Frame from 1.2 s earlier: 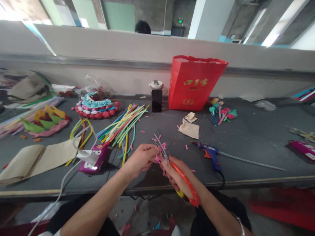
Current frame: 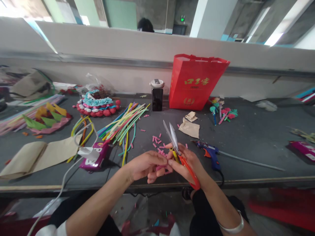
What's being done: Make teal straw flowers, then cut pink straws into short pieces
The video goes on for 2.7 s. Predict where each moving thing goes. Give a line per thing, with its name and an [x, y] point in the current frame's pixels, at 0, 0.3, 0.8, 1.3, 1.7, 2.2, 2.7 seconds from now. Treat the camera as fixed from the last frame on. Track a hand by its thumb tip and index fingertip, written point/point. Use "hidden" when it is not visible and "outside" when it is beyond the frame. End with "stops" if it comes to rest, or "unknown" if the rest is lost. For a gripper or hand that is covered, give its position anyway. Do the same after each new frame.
scissors with red and yellow handles: [180, 156] [180, 158] [183, 155] [179, 169] [175, 171] stops
bunch of pink straws: [160, 167] [161, 164] [166, 161] [157, 141] [160, 149] stops
left hand: [168, 161]/[172, 171] [168, 156]/[171, 170] [169, 160]/[166, 169] [158, 143]/[157, 152] [162, 149]/[162, 159] [164, 150]/[162, 160] [164, 149]/[159, 160]
right hand: [169, 161]/[167, 150] [171, 162]/[167, 150] [174, 157]/[170, 146] [169, 164]/[163, 160] [163, 169]/[158, 164] [162, 168]/[157, 163] [162, 164]/[157, 160]

